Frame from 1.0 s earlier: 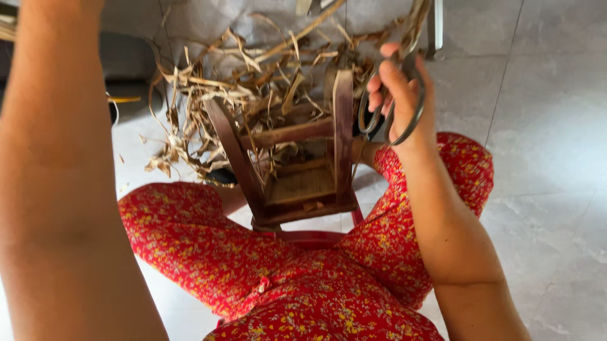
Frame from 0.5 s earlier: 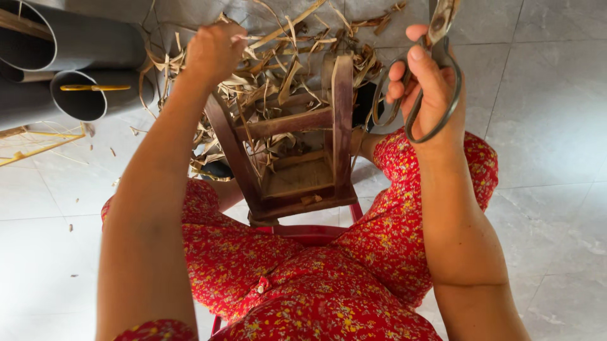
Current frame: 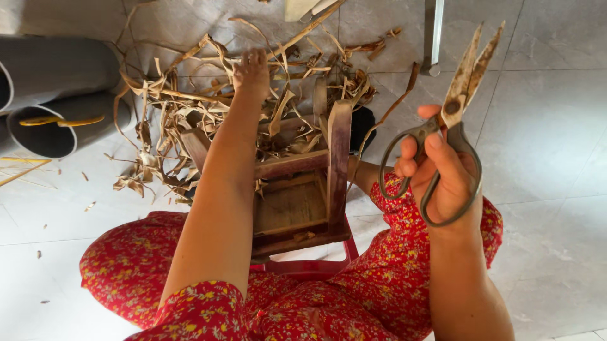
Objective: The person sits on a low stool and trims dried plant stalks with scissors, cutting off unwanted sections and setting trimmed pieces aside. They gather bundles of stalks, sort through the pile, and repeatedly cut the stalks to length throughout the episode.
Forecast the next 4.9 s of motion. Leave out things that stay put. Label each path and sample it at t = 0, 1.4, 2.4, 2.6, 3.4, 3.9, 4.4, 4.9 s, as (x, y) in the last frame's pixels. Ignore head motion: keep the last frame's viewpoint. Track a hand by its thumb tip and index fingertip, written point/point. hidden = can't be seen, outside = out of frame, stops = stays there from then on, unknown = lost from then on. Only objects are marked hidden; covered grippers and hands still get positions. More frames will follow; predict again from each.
black-handled metal scissors: (450, 118) (445, 141) (411, 216) (399, 216) (341, 226) (393, 238) (428, 194) (406, 231)
bundle of dried leafy stalks: (254, 72) hidden (279, 240) (273, 254) (272, 211) (270, 246) (269, 236) (275, 283)
thick pale dried stalk: (305, 31) hidden (351, 177) (349, 193) (355, 159) (331, 160) (356, 174) (357, 209)
right hand: (436, 137)/(427, 111) (434, 140)/(431, 118) (400, 216)/(398, 196) (393, 220)/(390, 199) (331, 236)/(328, 216) (377, 246)/(383, 215) (405, 207)/(415, 176) (381, 240)/(398, 215)

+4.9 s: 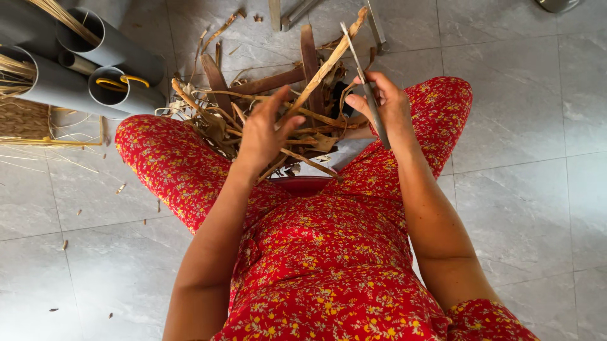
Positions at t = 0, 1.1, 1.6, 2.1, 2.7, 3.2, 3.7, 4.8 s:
black-handled metal scissors: (366, 87) (384, 105) (397, 118) (345, 125) (378, 116) (366, 117) (338, 118) (324, 132)
bundle of dried leafy stalks: (261, 125) (261, 125) (261, 125) (261, 125) (261, 125) (273, 124) (260, 135) (260, 135)
thick pale dried stalk: (322, 72) (308, 141) (278, 106) (290, 108) (301, 104) (296, 94) (263, 77) (272, 82)
left hand: (295, 115)/(283, 90) (285, 145)/(282, 140) (277, 130)/(275, 123) (283, 131)/(280, 125) (292, 112)/(290, 99) (284, 107)/(276, 100) (273, 104)/(264, 102) (279, 107)/(272, 104)
right hand: (348, 98)/(357, 79) (375, 109)/(370, 106) (387, 125)/(380, 117) (331, 139)/(336, 120) (372, 112)/(365, 111) (357, 114)/(352, 113) (328, 121)/(326, 119) (317, 131)/(317, 132)

